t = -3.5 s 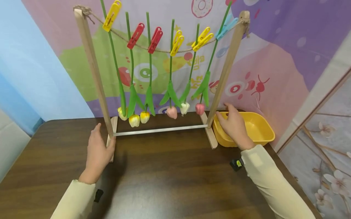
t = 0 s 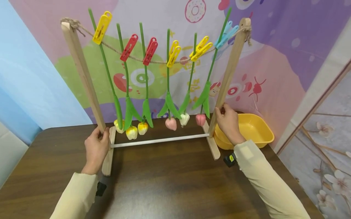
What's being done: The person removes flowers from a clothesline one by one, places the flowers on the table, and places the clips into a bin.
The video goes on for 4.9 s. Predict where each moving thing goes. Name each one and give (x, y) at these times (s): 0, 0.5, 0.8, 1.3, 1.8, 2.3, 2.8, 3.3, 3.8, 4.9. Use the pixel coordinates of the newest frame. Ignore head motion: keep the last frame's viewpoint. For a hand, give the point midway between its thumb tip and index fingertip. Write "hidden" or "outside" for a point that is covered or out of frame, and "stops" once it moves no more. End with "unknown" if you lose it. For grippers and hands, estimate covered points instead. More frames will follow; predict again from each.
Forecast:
left hand: (110, 128) (106, 127) (102, 126) (103, 119) (107, 101) (108, 87) (108, 82) (111, 74) (112, 69) (110, 68)
right hand: (213, 109) (215, 109) (217, 112) (206, 114) (177, 106) (141, 89) (120, 67) (107, 29) (102, 27) (101, 28)

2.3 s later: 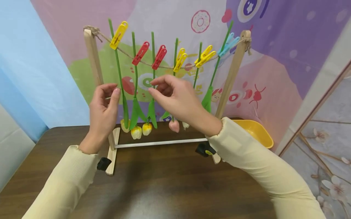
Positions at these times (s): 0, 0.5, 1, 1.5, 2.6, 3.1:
left hand: (119, 89) (119, 84) (123, 77) (124, 72) (122, 71) unknown
right hand: (150, 91) (133, 70) (124, 37) (119, 34) (118, 36) unknown

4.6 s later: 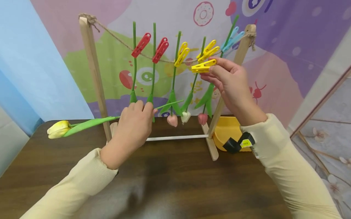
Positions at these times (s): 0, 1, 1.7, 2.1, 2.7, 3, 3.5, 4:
yellow clothespin: (203, 66) (241, 88) (241, 100) (240, 106) (238, 112) (237, 115) (235, 120) (231, 124)
pale yellow tulip: (112, 119) (125, 136) (134, 141) (138, 144) (142, 145) (145, 146) (148, 148) (151, 148)
left hand: (151, 112) (159, 130) (164, 137) (165, 140) (169, 143) (170, 144) (172, 145) (173, 147)
right hand: (205, 65) (240, 86) (239, 97) (238, 102) (236, 109) (236, 113) (234, 117) (231, 121)

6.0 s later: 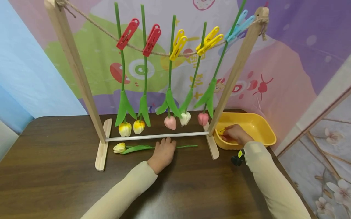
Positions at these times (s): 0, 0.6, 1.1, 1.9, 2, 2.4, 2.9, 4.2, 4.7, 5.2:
left hand: (172, 146) (171, 146) (165, 146) (151, 146) (148, 147) (136, 146) (124, 146) (112, 118) (117, 95) (121, 76)
right hand: (219, 130) (219, 131) (220, 129) (216, 126) (215, 126) (204, 128) (192, 134) (170, 108) (153, 83) (138, 52)

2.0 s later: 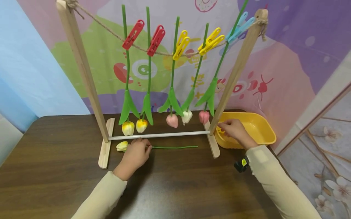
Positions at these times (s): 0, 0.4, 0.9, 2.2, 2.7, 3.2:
left hand: (150, 145) (139, 145) (127, 144) (116, 116) (121, 94) (125, 76)
right hand: (215, 125) (206, 127) (193, 132) (172, 107) (157, 82) (143, 52)

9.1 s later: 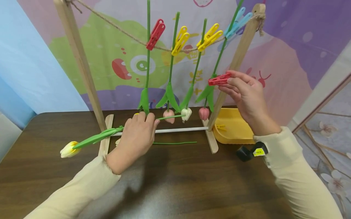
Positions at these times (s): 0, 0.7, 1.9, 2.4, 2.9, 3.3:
red clothespin: (219, 80) (233, 89) (241, 109) (238, 115) (232, 120) (230, 124)
yellow and white tulip: (120, 130) (124, 135) (138, 144) (147, 147) (152, 147) (153, 147)
left hand: (153, 122) (156, 128) (166, 139) (171, 143) (175, 145) (176, 145)
right hand: (222, 77) (235, 86) (242, 106) (238, 113) (230, 116) (229, 120)

